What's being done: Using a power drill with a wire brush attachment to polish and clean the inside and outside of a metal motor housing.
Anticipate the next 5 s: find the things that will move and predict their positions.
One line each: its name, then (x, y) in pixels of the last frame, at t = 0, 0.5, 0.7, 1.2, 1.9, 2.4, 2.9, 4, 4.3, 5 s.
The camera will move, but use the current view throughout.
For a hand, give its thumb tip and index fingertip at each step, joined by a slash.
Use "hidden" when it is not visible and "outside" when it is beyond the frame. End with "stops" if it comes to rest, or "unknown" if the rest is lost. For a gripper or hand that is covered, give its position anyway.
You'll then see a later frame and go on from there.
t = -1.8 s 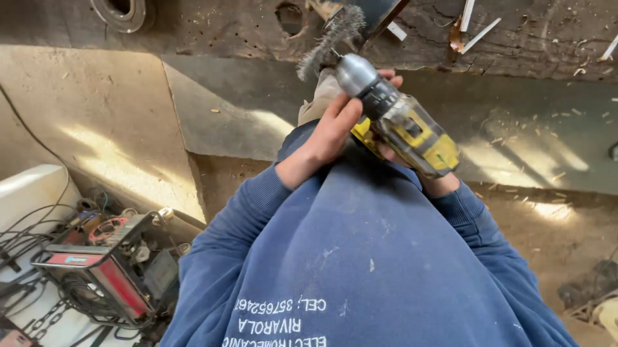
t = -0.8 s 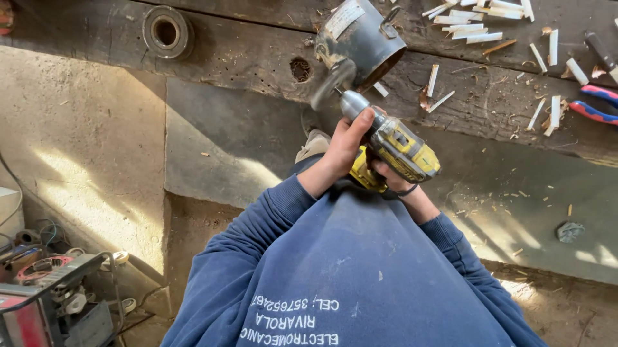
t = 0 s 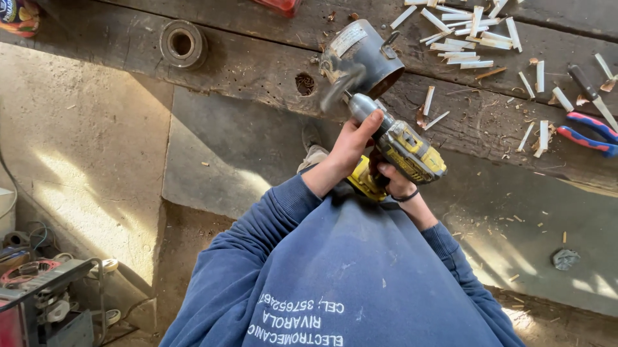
yellow cordless drill with wire brush: (394, 140) (391, 147) (397, 143) (396, 149) (381, 155) (354, 158) (346, 154) (337, 141) stops
left hand: (378, 120)/(389, 123) (374, 125)/(385, 129) (380, 124)/(386, 130) (376, 125)/(386, 135) (360, 133)/(370, 139) (345, 123)/(364, 134) (340, 118)/(351, 132) (322, 101)/(335, 116) (327, 100)/(339, 113) (327, 97)/(336, 108)
right hand: (383, 165)/(374, 159) (381, 169)/(375, 158) (384, 168)/(376, 157) (387, 172)/(380, 159) (372, 180)/(370, 163) (340, 162)/(345, 156) (325, 170)/(345, 149) (319, 161)/(326, 145) stops

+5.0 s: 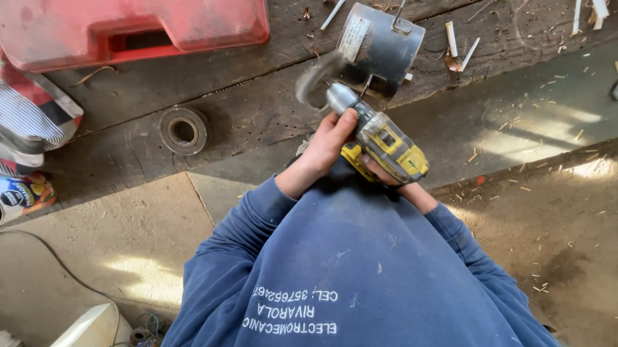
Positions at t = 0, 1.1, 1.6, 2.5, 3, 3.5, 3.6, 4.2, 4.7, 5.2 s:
yellow cordless drill with wire brush: (379, 134) (382, 138) (389, 135) (376, 168) (477, 189) (476, 186) (490, 182) (447, 142) (421, 102) (431, 81)
cylindrical metal motor housing: (380, 50) (380, 50) (380, 50) (380, 50) (402, 55) (428, 50) (424, 58) (373, 14) outside outside
left hand: (347, 110)/(359, 112) (363, 115)/(377, 117) (364, 110)/(375, 109) (340, 153)/(348, 141) (372, 63)/(379, 53) (369, 36)/(389, 40) (369, 34)/(391, 41) (324, 12)/(353, 6) (425, 85)/(439, 81) (425, 58)/(439, 54)
right hand: (364, 159)/(362, 146) (366, 159)/(380, 125) (370, 158)/(372, 133) (368, 180)/(373, 171) (444, 195)/(454, 171) (451, 197)/(455, 186) (462, 191)/(462, 183) (430, 150)/(437, 139) (444, 96)/(448, 77) (459, 66)/(456, 52)

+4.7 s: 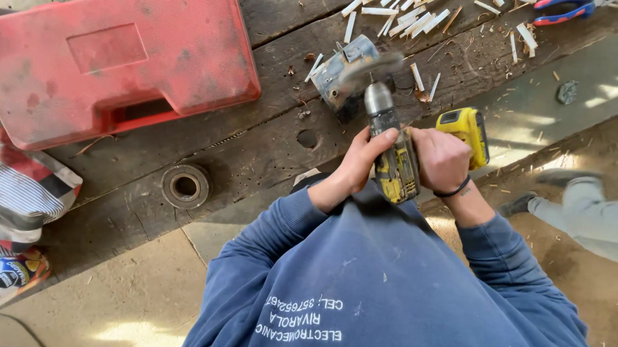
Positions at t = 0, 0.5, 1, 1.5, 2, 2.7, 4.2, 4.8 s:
yellow cordless drill with wire brush: (392, 147) (396, 129) (409, 140) (406, 129) (411, 141) (401, 147) (407, 150) (381, 150)
left hand: (392, 133)/(403, 127) (389, 113)/(398, 107) (399, 121)/(406, 114) (403, 114)/(407, 111) (398, 120)/(402, 114) (394, 133)/(398, 129) (404, 141)/(407, 134) (368, 135)/(380, 128)
right hand: (409, 141)/(409, 127) (416, 117)/(411, 107) (426, 129)/(419, 116) (418, 120)/(417, 108) (422, 132)/(419, 122) (409, 140)/(410, 130) (418, 144)/(416, 133) (393, 145)/(386, 133)

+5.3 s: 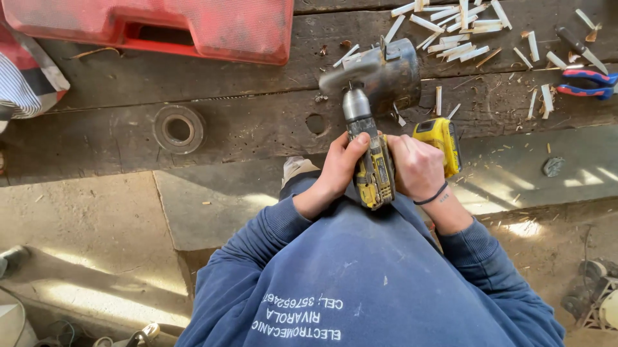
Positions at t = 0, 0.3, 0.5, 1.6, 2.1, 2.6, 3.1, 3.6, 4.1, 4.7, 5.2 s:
yellow cordless drill with wire brush: (372, 152) (372, 156) (369, 160) (361, 172) (366, 172) (359, 174) (376, 124) (395, 115) (410, 106) (414, 99) (434, 86)
left hand: (365, 135)/(376, 133) (362, 135)/(374, 133) (359, 138)/(371, 136) (360, 161)/(365, 152) (371, 165)/(375, 154) (365, 162)/(371, 155) (375, 101)/(383, 110) (392, 88)/(401, 96) (401, 92)/(403, 88) (396, 88)/(400, 83) (375, 148)/(359, 129)
right hand: (384, 149)/(384, 138) (385, 148)/(386, 140) (385, 154)/(386, 146) (378, 168)/(378, 156) (379, 167)/(382, 157) (371, 169)/(375, 159) (387, 128)/(394, 113) (402, 121)/(408, 103) (419, 101)/(415, 89) (424, 92)/(422, 83) (441, 81)/(440, 70)

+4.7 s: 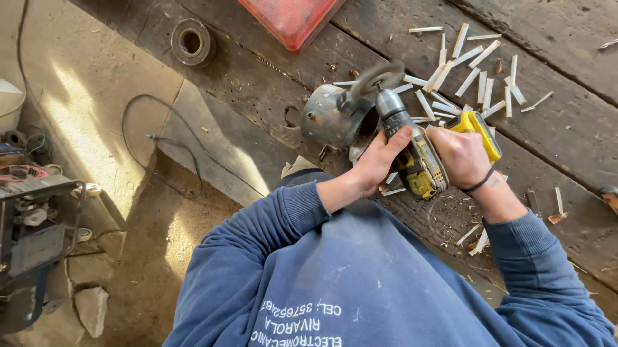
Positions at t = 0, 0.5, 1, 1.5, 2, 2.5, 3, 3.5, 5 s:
yellow cordless drill with wire brush: (413, 149) (437, 150) (437, 161) (418, 178) (396, 169) (400, 187) (401, 172) (408, 173) (399, 176)
cylindrical metal motor housing: (339, 118) (339, 118) (359, 113) (342, 106) (336, 91) (334, 95) (327, 96) (321, 97) (319, 102)
left hand: (405, 129)/(413, 131) (354, 164)/(352, 141) (368, 143)/(328, 95) (321, 137)/(340, 70) (320, 130)/(332, 61) (325, 135)/(336, 69) (319, 133)/(332, 67) (317, 135)/(331, 67) (318, 138)/(331, 70)
right hand: (424, 149)/(428, 141) (444, 150)/(449, 140) (445, 162)/(448, 153) (421, 189)/(428, 178) (387, 197)/(399, 171) (394, 200)/(405, 184) (386, 188)/(399, 164) (403, 191)/(410, 165) (403, 187)/(407, 168)

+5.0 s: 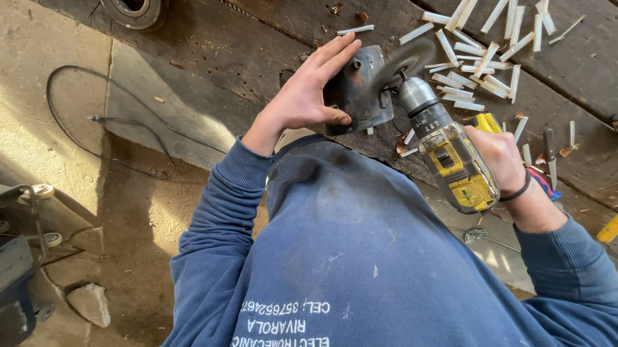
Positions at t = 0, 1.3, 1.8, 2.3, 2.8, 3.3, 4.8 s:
yellow cordless drill with wire brush: (443, 149) (390, 225) (383, 169) (378, 166) (375, 171) (366, 165) (377, 162)
cylindrical metal motor housing: (357, 89) (372, 60) (383, 81) (383, 66) (384, 65) (386, 68) (381, 78)
left hand: (347, 125)/(358, 41) (363, 68)/(366, 7) (378, 102)/(414, 41) (373, 84)/(406, 21) (375, 82)/(408, 21) (377, 88)/(414, 25) (371, 88)/(410, 36)
right hand: (449, 160)/(452, 140) (365, 218)/(382, 214) (363, 172)/(382, 161) (358, 169)/(367, 166) (349, 177)/(371, 166) (354, 170)/(371, 157) (365, 166)/(383, 152)

